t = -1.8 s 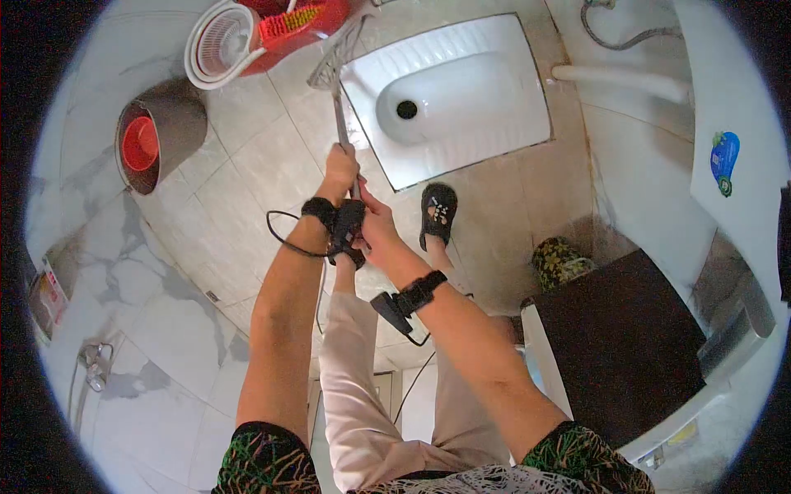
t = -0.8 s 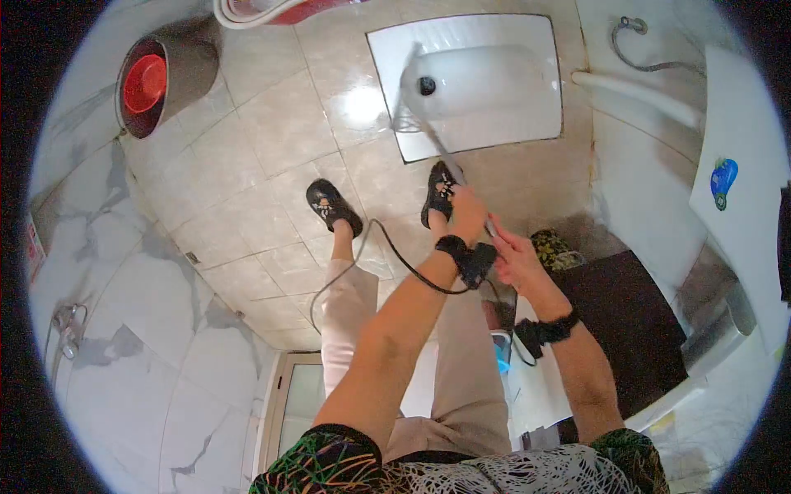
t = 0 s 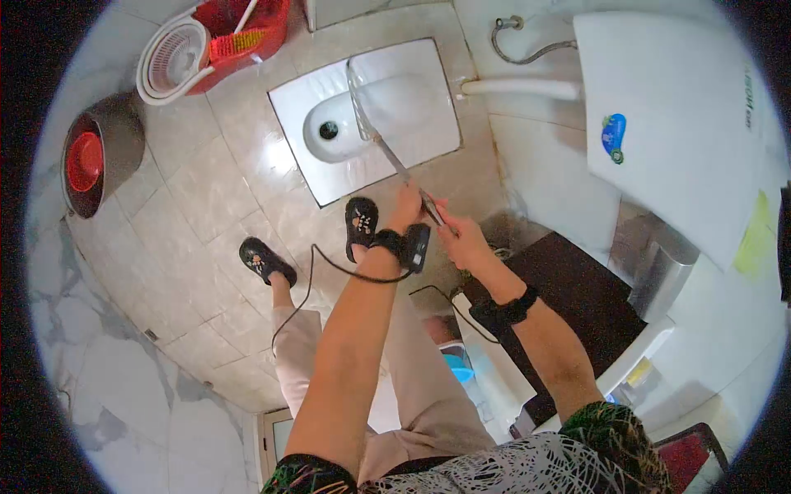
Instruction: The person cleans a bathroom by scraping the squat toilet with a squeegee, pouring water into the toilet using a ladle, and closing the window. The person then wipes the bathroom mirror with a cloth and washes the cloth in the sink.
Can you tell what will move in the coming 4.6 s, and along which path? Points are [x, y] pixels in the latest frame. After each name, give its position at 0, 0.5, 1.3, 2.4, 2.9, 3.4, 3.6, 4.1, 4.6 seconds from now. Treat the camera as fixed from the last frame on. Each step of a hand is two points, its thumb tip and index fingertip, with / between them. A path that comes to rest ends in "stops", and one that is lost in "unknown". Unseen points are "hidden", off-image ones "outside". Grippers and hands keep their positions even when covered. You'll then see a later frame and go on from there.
grey long-handled squeegee: [389, 154] [486, 148] [436, 143] [500, 104] [446, 133] [442, 126] [401, 147] [473, 92] [433, 114]
left hand: [418, 180]/[425, 193] [325, 277]/[313, 266] [336, 289]/[321, 275] [331, 314]/[320, 300] [307, 310]/[298, 296] [282, 310]/[276, 297] [281, 301]/[278, 288] [485, 124]/[466, 115] [486, 183]/[458, 165]
right hand: [442, 231]/[441, 212] [484, 227]/[482, 212] [458, 201]/[455, 194] [457, 88]/[463, 87] [394, 157]/[397, 158] [410, 175]/[411, 176] [397, 203]/[403, 213] [456, 148]/[459, 147] [460, 187]/[465, 177]

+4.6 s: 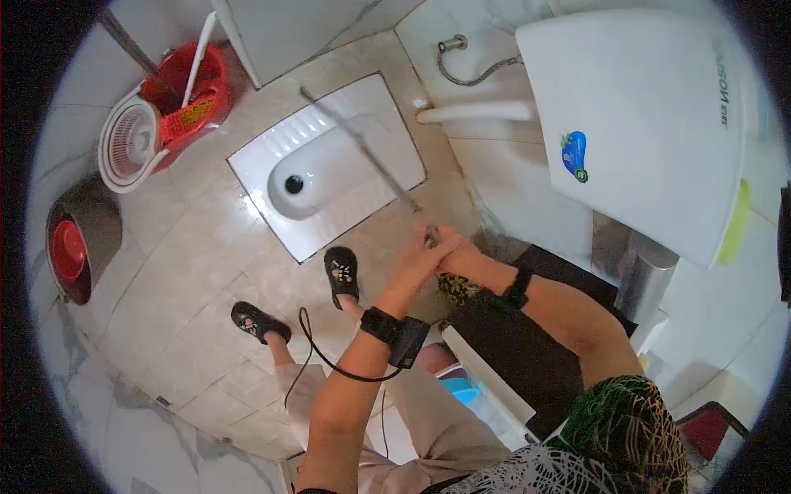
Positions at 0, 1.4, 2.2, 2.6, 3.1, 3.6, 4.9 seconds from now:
grey long-handled squeegee: [383, 172] [297, 256] [319, 304] [334, 284] [220, 395] [184, 430] [150, 449]
left hand: [446, 237]/[418, 217] [280, 387]/[266, 368] [248, 422]/[236, 400] [221, 418]/[223, 395] [246, 380]/[258, 382] [178, 428]/[180, 426] [169, 466]/[168, 459]
right hand: [424, 241]/[427, 228] [362, 295]/[362, 289] [361, 326]/[367, 324] [382, 339]/[386, 333] [269, 445]/[266, 426] [331, 329]/[333, 333] [166, 313]/[165, 293]

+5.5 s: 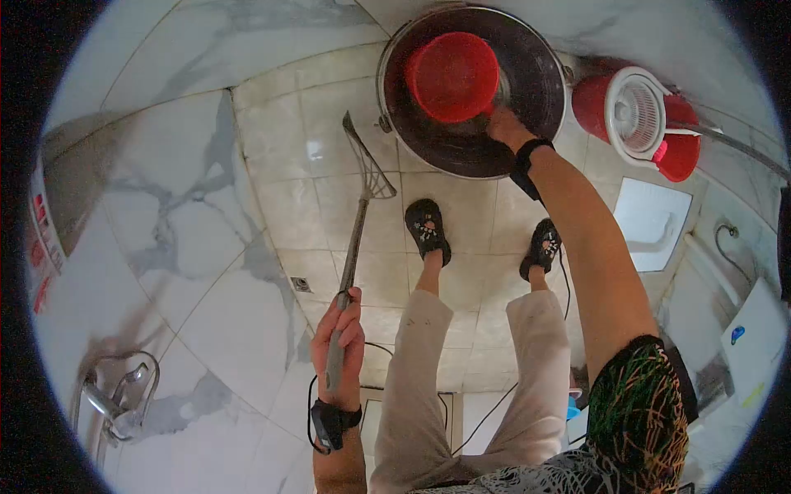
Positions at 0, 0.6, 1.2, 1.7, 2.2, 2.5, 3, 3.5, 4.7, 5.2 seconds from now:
grey long-handled squeegee: [355, 241] [366, 238] [379, 233] [410, 241] [434, 260] [476, 280] [514, 282] [497, 280] [502, 281] [496, 277]
red plastic ladle: [454, 78] [500, 81] [486, 94] [520, 99] [642, 217] [673, 265] [669, 283] [674, 308] [686, 300] [686, 249]
left hand: [332, 306]/[346, 289] [334, 325]/[354, 312] [339, 315]/[358, 306] [371, 312]/[391, 308] [399, 322]/[418, 323] [446, 335]/[457, 340] [490, 339]/[495, 345] [473, 333]/[478, 337] [481, 333]/[485, 338] [476, 336]/[475, 340]
right hand: [483, 119]/[483, 108] [523, 129]/[525, 127] [475, 131]/[477, 134] [499, 161]/[507, 170] [578, 278]/[578, 273] [613, 298]/[611, 298] [624, 292]/[621, 296] [636, 313]/[635, 314] [655, 309]/[657, 308] [638, 281]/[637, 276]

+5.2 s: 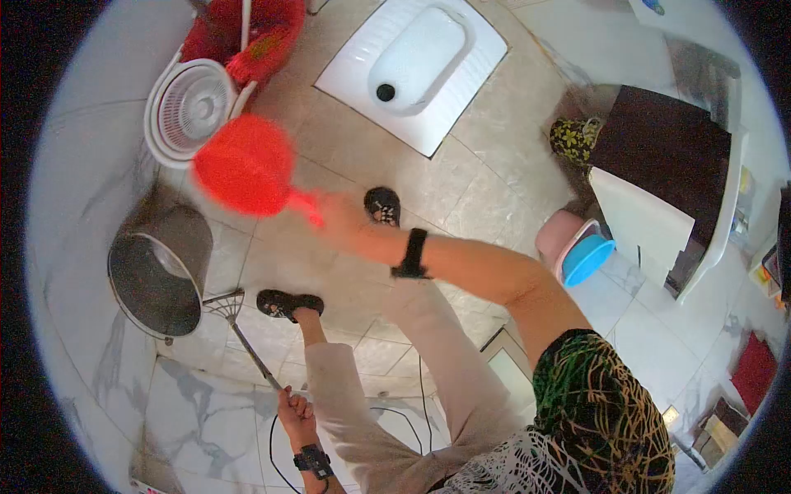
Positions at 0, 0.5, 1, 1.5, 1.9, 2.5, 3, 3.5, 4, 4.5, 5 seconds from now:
grey long-handled squeegee: [251, 353] [235, 367] [227, 375] [220, 379] [225, 380] [239, 374] [247, 358] [253, 352] [256, 351] [252, 347] [243, 359]
red plastic ladle: [246, 165] [164, 274] [184, 235] [176, 237] [168, 254] [199, 231] [347, 98] [389, 86] [396, 90] [364, 64] [158, 282]
left hand: [279, 392]/[287, 390] [259, 408]/[268, 406] [248, 415]/[257, 414] [243, 419]/[251, 420] [249, 418]/[256, 419] [263, 411]/[270, 416] [269, 410]/[282, 418] [273, 399]/[285, 410] [274, 399]/[288, 405] [272, 395]/[286, 404] [264, 403]/[276, 414]
right hand: [310, 218]/[312, 209] [172, 313]/[172, 309] [168, 289]/[173, 284] [174, 280]/[179, 278] [178, 299]/[181, 298] [233, 315]/[240, 309] [344, 160]/[349, 163] [393, 116]/[396, 119] [405, 110]/[407, 115] [384, 108]/[382, 113] [231, 297]/[234, 289]

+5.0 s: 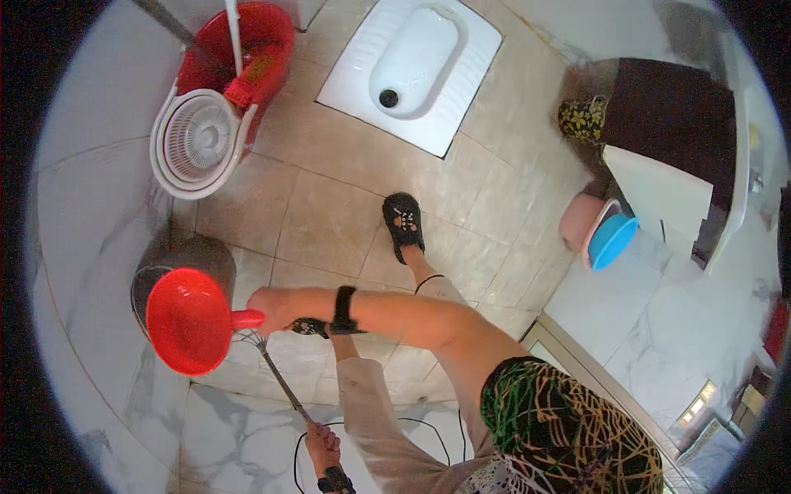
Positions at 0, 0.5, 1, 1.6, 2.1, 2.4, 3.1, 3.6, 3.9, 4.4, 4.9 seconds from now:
grey long-handled squeegee: [282, 383] [273, 390] [269, 369] [282, 415] [341, 379] [362, 272] [288, 68] [239, 16] [224, 3] outside outside
red plastic ladle: [190, 321] [198, 281] [211, 308] stops
left hand: [306, 421]/[319, 430] [297, 429]/[306, 439] [275, 407]/[281, 412] outside outside outside/[288, 492] [250, 483]/[254, 475] [303, 493]/[306, 486] [318, 491]/[323, 483] [309, 491]/[313, 482] [275, 484]/[276, 472]
right hand: [265, 333]/[266, 325] [192, 339]/[199, 324] [292, 370]/[288, 364] [310, 481]/[281, 479] outside [398, 413]/[391, 402] [228, 53]/[229, 46] [184, 13]/[177, 9] outside outside [327, 113]/[348, 122]

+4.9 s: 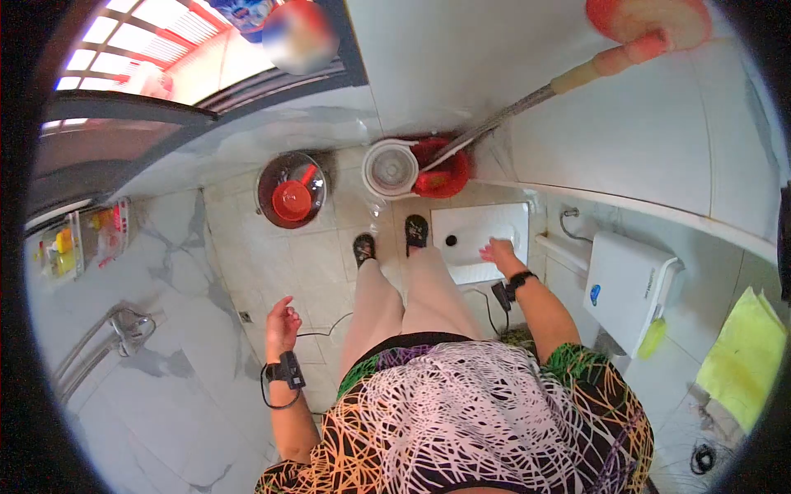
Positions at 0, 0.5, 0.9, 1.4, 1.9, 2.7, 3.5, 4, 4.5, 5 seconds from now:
dark-framed sliding window pane: [105, 133] [105, 133] hidden hidden hidden hidden outside hidden hidden outside
left hand: [285, 300]/[291, 297] [233, 195]/[225, 178] [209, 107]/[191, 90] [217, 94]/[196, 78] [209, 83]/[188, 79] [356, 51]/[332, 27] [434, 75]/[485, 52] unknown
right hand: [489, 237]/[487, 243] [486, 247]/[481, 248] [485, 272]/[479, 273] [469, 306]/[468, 307] [456, 324]/[461, 325] [472, 290]/[470, 293] [448, 375]/[443, 376] unknown

